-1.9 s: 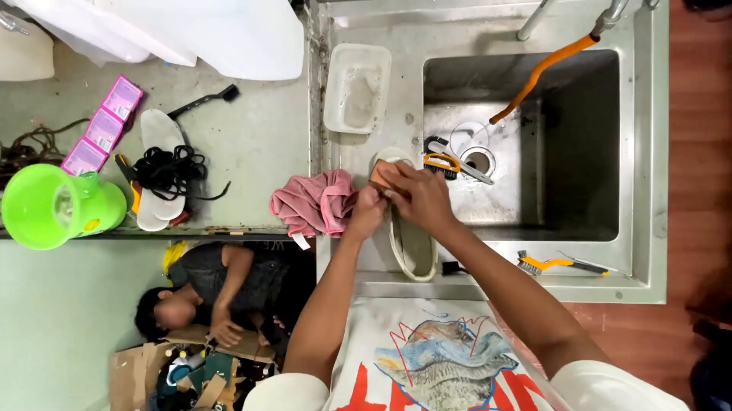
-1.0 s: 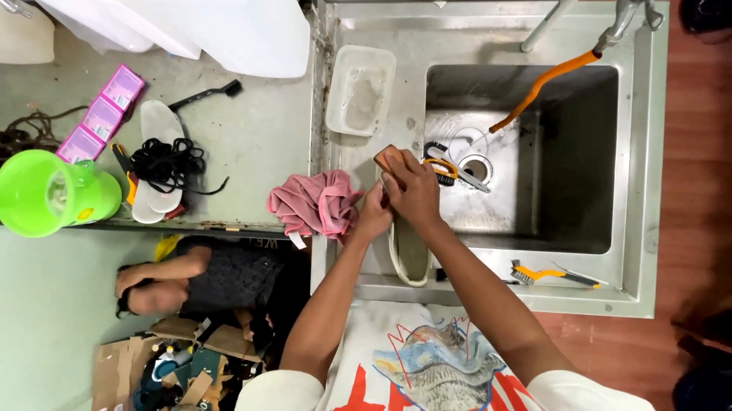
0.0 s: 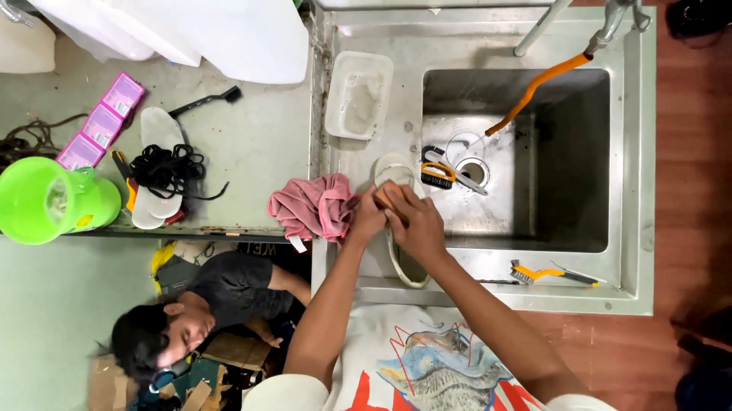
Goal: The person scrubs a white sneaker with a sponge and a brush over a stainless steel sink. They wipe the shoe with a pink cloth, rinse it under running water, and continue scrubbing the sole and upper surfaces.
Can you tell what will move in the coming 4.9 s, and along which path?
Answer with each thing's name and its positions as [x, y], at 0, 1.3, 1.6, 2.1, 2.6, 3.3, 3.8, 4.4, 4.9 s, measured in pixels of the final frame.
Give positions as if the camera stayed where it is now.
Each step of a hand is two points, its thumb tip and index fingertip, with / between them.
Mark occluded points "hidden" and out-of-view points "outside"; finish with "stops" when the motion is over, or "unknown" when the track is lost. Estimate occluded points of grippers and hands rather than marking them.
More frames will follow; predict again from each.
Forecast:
wooden block scrub brush: [392, 199] [480, 267] [484, 267] [488, 262] stops
thin black detail brush: [492, 281] [492, 281] [492, 281] [481, 286] [453, 196] [442, 195] [442, 195] [442, 187] [436, 189]
left hand: [390, 210]/[391, 195] [395, 181]/[395, 177] [396, 183]/[395, 180] [399, 188]/[397, 175] [401, 193]/[402, 180] [396, 190]/[396, 201] [388, 192]/[393, 196] [387, 187]/[392, 187] [383, 190]/[387, 188]
right hand: [387, 213]/[385, 190] [475, 280]/[467, 267] [470, 292]/[471, 285] [470, 290]/[469, 286] [421, 183]/[430, 185] [410, 182]/[413, 190] [402, 184]/[407, 192] [408, 177]/[410, 182] [399, 179]/[399, 184]

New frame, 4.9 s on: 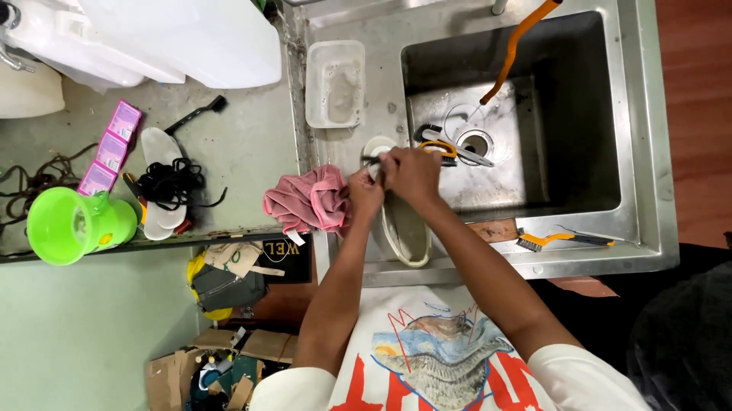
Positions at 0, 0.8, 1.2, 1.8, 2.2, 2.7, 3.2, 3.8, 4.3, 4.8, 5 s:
wooden block scrub brush: [493, 232] [493, 232] [493, 232] [493, 232] [493, 232] [493, 232] [493, 232] [480, 211] [380, 163] [379, 156] [388, 148]
thin black detail brush: [407, 161] [422, 168] [430, 169] [443, 187] [494, 205] [489, 252] [482, 246] [469, 248] stops
left hand: [379, 173]/[383, 171] [387, 167]/[389, 165] [386, 168]/[384, 162] [380, 163]/[370, 154] [354, 174]/[357, 171] [356, 171]/[364, 178] [365, 175]/[378, 187] [375, 170]/[366, 162] [372, 172]/[375, 163] [374, 174]/[373, 164] [377, 178]/[375, 169]
right hand: [386, 158]/[388, 164] [403, 161]/[406, 169] [404, 161]/[409, 170] [417, 187]/[423, 189] [467, 210]/[473, 213] [466, 258]/[465, 256] [475, 265]/[469, 258] [474, 226]/[477, 198] [372, 175]/[370, 155] [373, 169]/[368, 148] [380, 157]/[378, 136]

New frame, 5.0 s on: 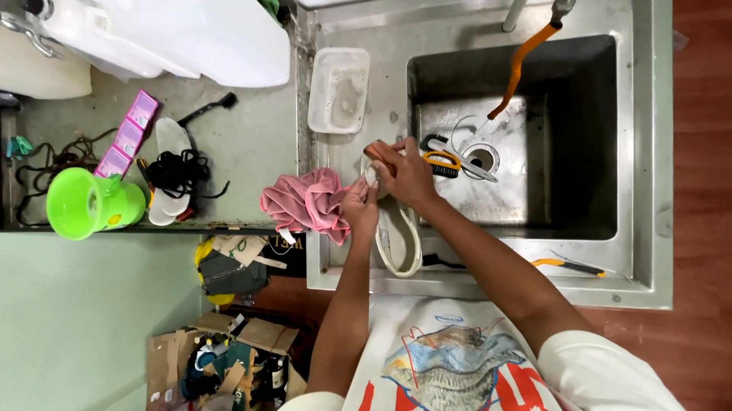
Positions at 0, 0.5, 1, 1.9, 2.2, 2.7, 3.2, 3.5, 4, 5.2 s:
wooden block scrub brush: [383, 156] [383, 155] [381, 155] [344, 94] [352, 110] [379, 162] [377, 159] [376, 163] [383, 157] [377, 176]
right hand: [375, 164]/[375, 144] [374, 163]/[374, 142] [374, 162]/[375, 143] [345, 105]/[343, 97] [351, 121]/[350, 99] [379, 178]/[374, 150] [378, 170]/[371, 145] [375, 176]/[368, 152] [379, 169]/[372, 145] [374, 193]/[366, 166]

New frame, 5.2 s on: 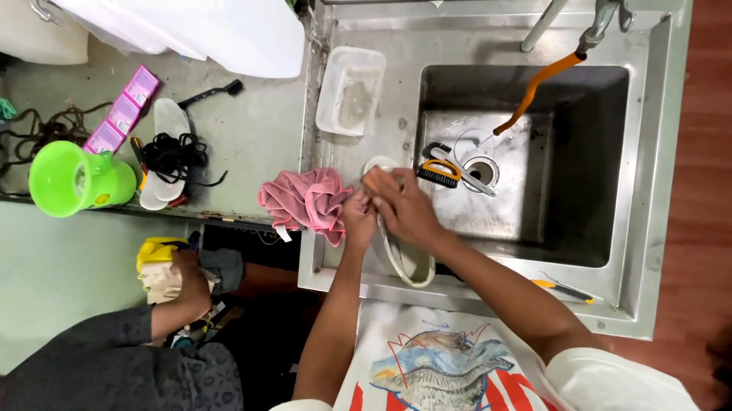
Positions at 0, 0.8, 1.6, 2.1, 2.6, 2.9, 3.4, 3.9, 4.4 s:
wooden block scrub brush: [382, 185] [414, 176] [416, 159] [380, 173] [381, 180] [405, 179] [538, 296] [404, 212] [416, 177]
left hand: [380, 195]/[380, 178] [381, 174]/[386, 173] [388, 175]/[393, 172] [383, 187]/[390, 182] [375, 193]/[384, 198] [385, 182]/[387, 177] [392, 180]/[385, 170] [391, 174]/[388, 181] [384, 171]/[383, 174]
right hand: [377, 201]/[371, 174] [407, 189]/[406, 163] [407, 169]/[410, 144] [373, 187]/[368, 166] [374, 196]/[370, 177] [401, 193]/[399, 163] [536, 320]/[524, 278] [406, 228]/[389, 208] [419, 188]/[410, 181]

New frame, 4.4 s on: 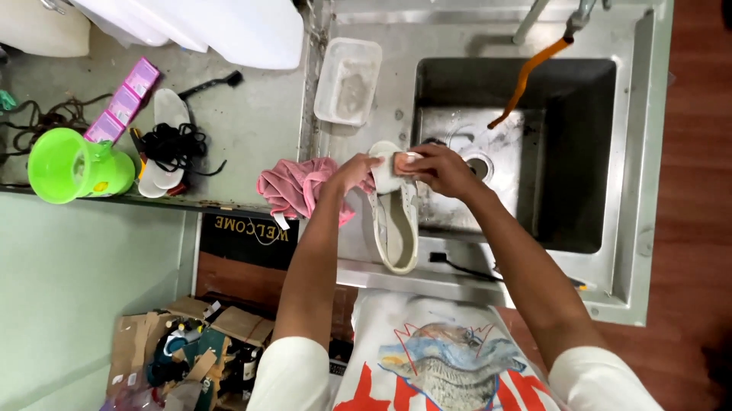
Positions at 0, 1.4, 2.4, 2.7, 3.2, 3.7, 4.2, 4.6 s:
wooden block scrub brush: [411, 164] [389, 182] [389, 172] [395, 160] [379, 178] [431, 161] [612, 269] [610, 269]
left hand: [380, 161]/[379, 166] [371, 157]/[376, 173] [372, 163]/[383, 174] [383, 177]/[382, 178] [380, 191]/[381, 189] [383, 182]/[377, 173] [375, 195]/[365, 195] [338, 198]/[309, 165]
right hand: [414, 175]/[405, 169] [387, 194]/[375, 176] [387, 189]/[387, 162] [396, 172]/[393, 149] [376, 193]/[374, 169] [424, 172]/[429, 147] [599, 281]/[619, 248] [596, 282]/[634, 247]

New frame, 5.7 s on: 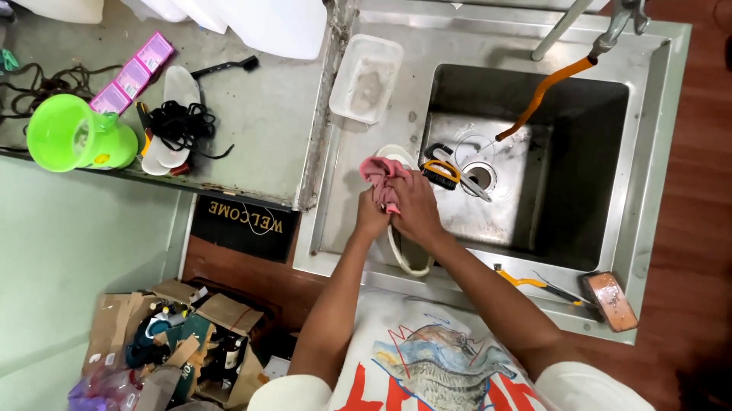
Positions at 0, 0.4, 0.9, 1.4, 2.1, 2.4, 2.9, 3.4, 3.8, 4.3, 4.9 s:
white sneaker: [403, 217] [406, 213] [406, 214] [406, 210] [411, 212] [410, 217] [409, 218] [408, 206] [408, 206] [409, 209] [387, 186]
pink cloth: [385, 182] [408, 156] [397, 160] [392, 182] [412, 166] [395, 165] [387, 169] [442, 138] [274, 166] [288, 176] [288, 176]
left hand: [398, 204]/[388, 174] [391, 190]/[389, 196] [386, 189]/[388, 193] [377, 161]/[386, 166] [384, 165]/[392, 174] [384, 176]/[390, 181] [380, 184]/[386, 182] [370, 195]/[367, 183] [341, 212]/[344, 202] [402, 237]/[361, 210] [382, 210]/[360, 180]
right hand: [386, 206]/[387, 183] [411, 171]/[412, 148] [394, 176]/[393, 161] [404, 203]/[398, 186] [409, 178]/[410, 161] [389, 194]/[386, 159] [387, 197]/[382, 170] [440, 160]/[440, 128] [300, 209]/[309, 128] [435, 227]/[435, 209] [446, 225]/[451, 203]

